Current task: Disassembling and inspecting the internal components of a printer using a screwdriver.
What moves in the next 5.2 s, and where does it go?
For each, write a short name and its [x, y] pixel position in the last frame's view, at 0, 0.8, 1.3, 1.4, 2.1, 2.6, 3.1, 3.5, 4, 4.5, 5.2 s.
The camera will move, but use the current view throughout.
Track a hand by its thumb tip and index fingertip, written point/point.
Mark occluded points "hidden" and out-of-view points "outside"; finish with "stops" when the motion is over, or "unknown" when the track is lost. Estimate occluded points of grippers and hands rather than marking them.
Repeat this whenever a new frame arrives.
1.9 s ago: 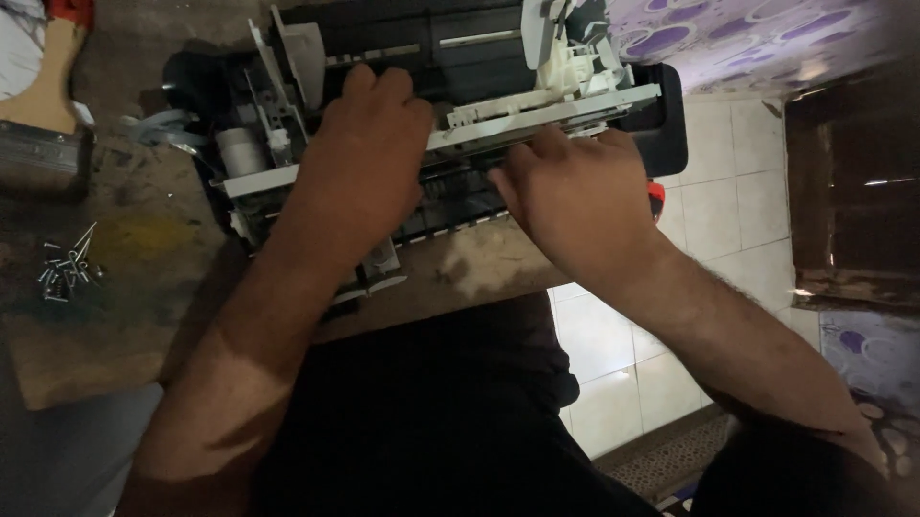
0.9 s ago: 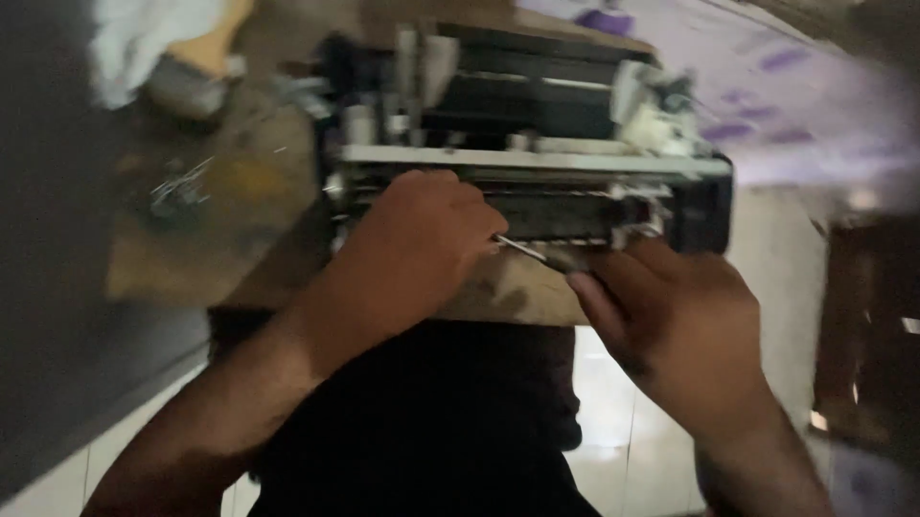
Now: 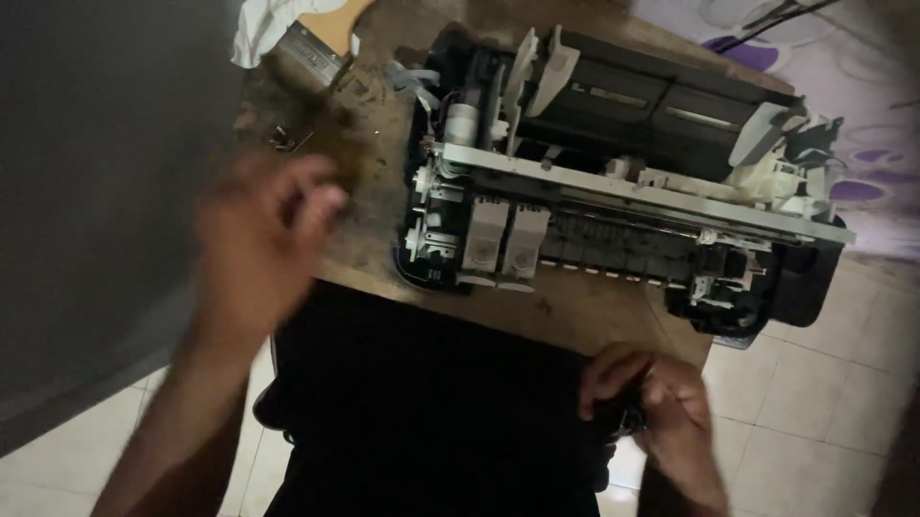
black screwdriver with red end cap: [624, 412] [611, 374] [734, 368] [737, 365] [732, 328] [733, 325] [738, 323] [738, 324] [745, 324] stops
left hand: [335, 191]/[331, 170] [677, 311]/[646, 312] [689, 227]/[746, 188] [686, 223]/[730, 188] [708, 221]/[736, 182] [721, 212]/[745, 182] [718, 209]/[734, 188] [713, 206]/[716, 190] [717, 210]/[731, 184] [717, 210]/[733, 185] [721, 210]/[748, 181]
right hand: [648, 383]/[603, 397] [601, 417]/[618, 336] [731, 395]/[754, 315] [729, 392]/[750, 315] [720, 349]/[746, 287] [716, 344]/[744, 283] [721, 340]/[750, 281] [721, 344]/[750, 282] [721, 344]/[763, 283] stops

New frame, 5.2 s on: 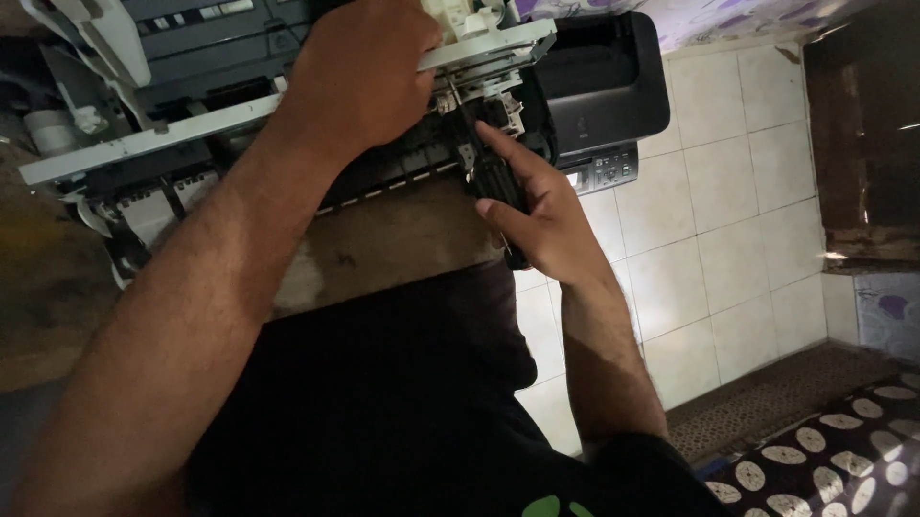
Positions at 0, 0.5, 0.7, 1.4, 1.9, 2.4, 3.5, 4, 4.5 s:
black screwdriver with red end cap: [489, 172] [492, 174] [497, 172] [497, 170] [494, 170] [499, 166] [513, 162] [498, 167] [511, 159]
left hand: [437, 72]/[440, 29] [436, 76]/[434, 36] [436, 76]/[432, 44] [433, 78]/[416, 65] [435, 76]/[419, 60] [431, 71]/[412, 66] [430, 75]/[422, 47] [426, 73]/[413, 68] [428, 66]/[428, 51]
right hand: [481, 203]/[478, 126] [488, 199]/[478, 127] [498, 195]/[484, 125] [471, 199]/[532, 137] [494, 182]/[514, 172] [492, 179]/[522, 174] [513, 196]/[534, 181] [519, 212]/[521, 154] [516, 201]/[541, 154]

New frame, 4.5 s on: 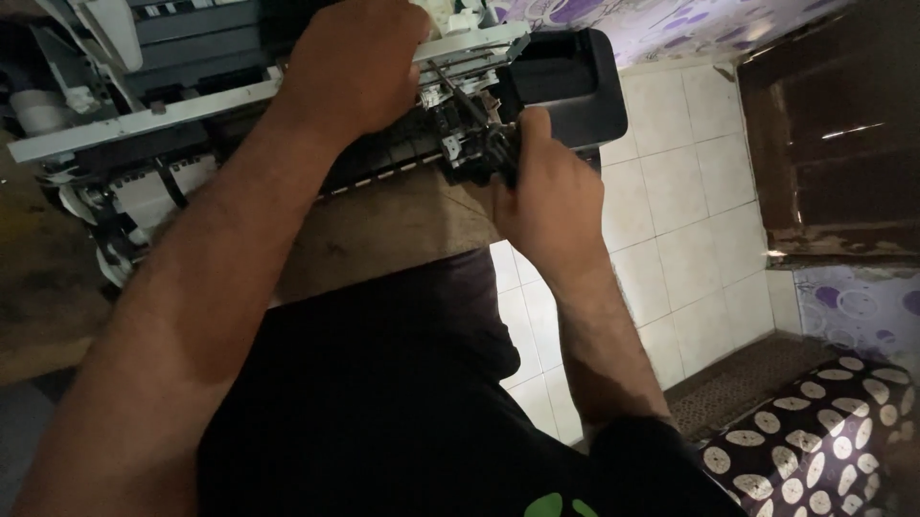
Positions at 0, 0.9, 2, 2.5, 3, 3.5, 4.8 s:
left hand: [415, 59]/[415, 46] [422, 68]/[416, 37] [415, 61]/[422, 35] [419, 63]/[424, 40] [423, 65]/[426, 26] [419, 65]/[427, 30] unknown
right hand: [501, 184]/[524, 138] [479, 181]/[512, 149] [497, 172]/[522, 159] [490, 181]/[514, 148] [495, 169]/[512, 149] [511, 173]/[536, 139] [483, 185]/[521, 153]

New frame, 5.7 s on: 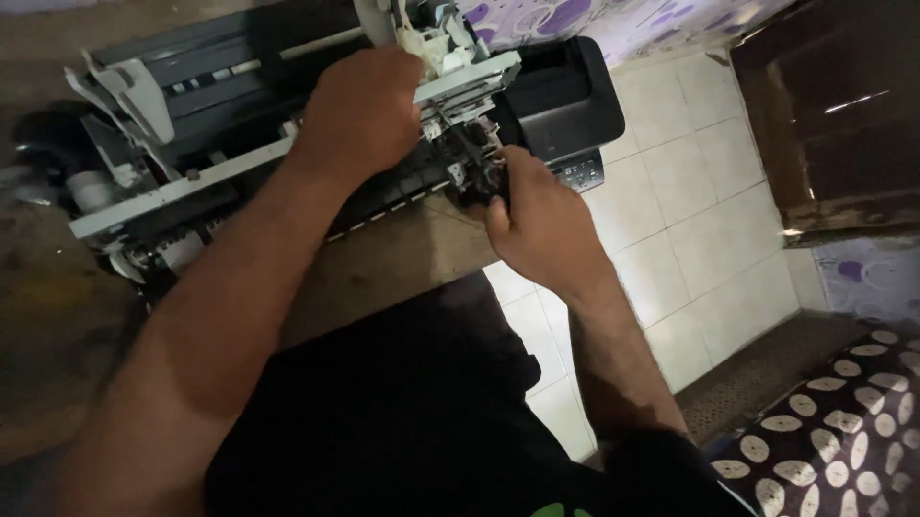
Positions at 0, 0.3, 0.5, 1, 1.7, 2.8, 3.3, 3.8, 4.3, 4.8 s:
right hand: [497, 201]/[498, 164] [480, 215]/[497, 169] [482, 208]/[510, 179] [472, 220]/[497, 144] [501, 198]/[511, 174] [488, 197]/[517, 176] [501, 203]/[517, 147] [471, 194]/[505, 166] [462, 218]/[490, 204] [483, 202]/[494, 159]

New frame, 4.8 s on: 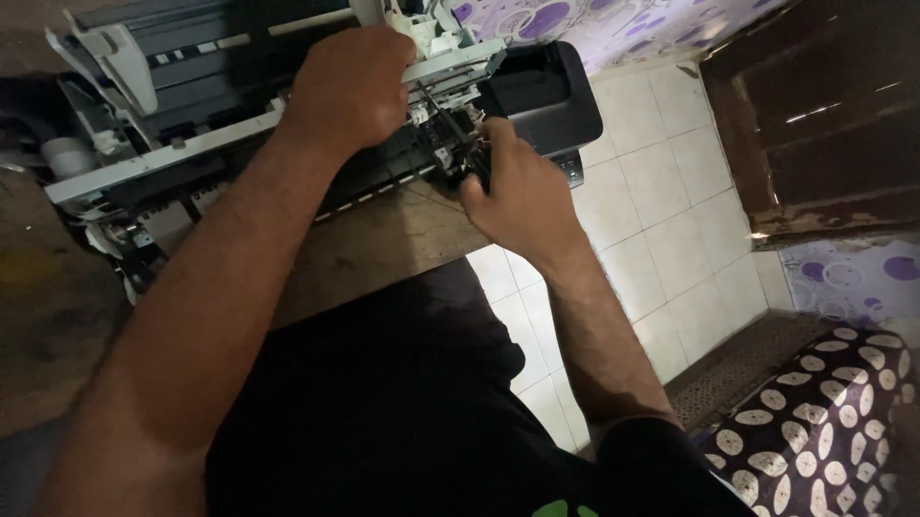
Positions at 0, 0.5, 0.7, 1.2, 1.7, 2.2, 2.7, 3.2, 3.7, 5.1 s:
black screwdriver with red end cap: [471, 157] [489, 151] [485, 152] [492, 141] [463, 165] [463, 160] [470, 156] stops
right hand: [474, 180]/[484, 139] [484, 186]/[514, 141] [474, 177]/[503, 145] [483, 171]/[513, 137] [453, 189]/[465, 130] [444, 190]/[450, 138] [454, 178]/[443, 106] [465, 192]/[466, 105] [477, 185]/[443, 97] [474, 188]/[464, 105]

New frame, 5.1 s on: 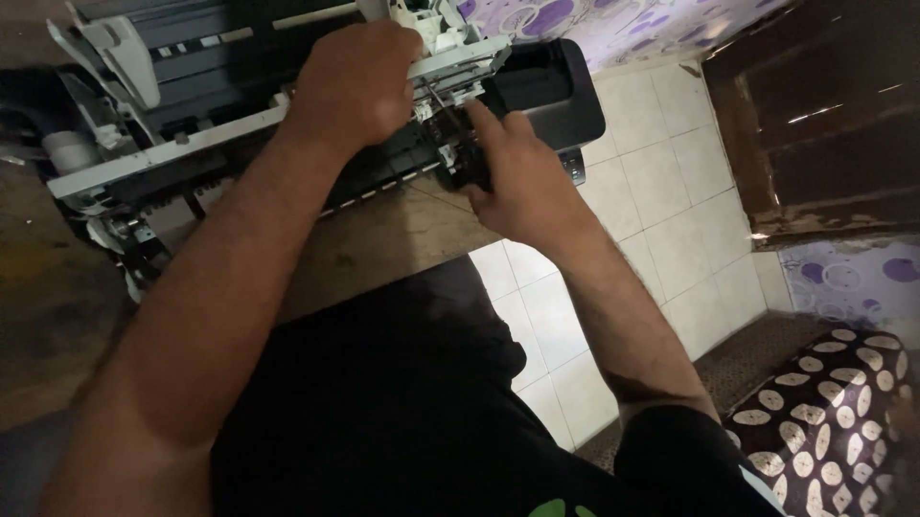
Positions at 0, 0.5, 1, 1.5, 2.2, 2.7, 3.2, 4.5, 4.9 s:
black screwdriver with red end cap: [473, 155] [476, 155] [480, 153] [476, 158] [506, 200] [477, 217] [432, 267] [430, 278] [418, 299]
small silver screw: hidden hidden hidden hidden [439, 109] [394, 132] [125, 275] hidden hidden
left hand: [413, 83]/[412, 56] [414, 85]/[413, 57] [410, 84]/[407, 67] [414, 82]/[412, 59] [398, 93]/[401, 57] [402, 169]/[410, 110] [121, 283]/[121, 271] outside [116, 299]/[50, 263]
right hand: [477, 187]/[467, 104] [483, 177]/[455, 94] [482, 181]/[460, 104] [477, 185]/[461, 108] [500, 223]/[485, 142] [470, 241]/[452, 162] [427, 293]/[396, 227] [421, 303]/[399, 247] [411, 350]/[394, 281]

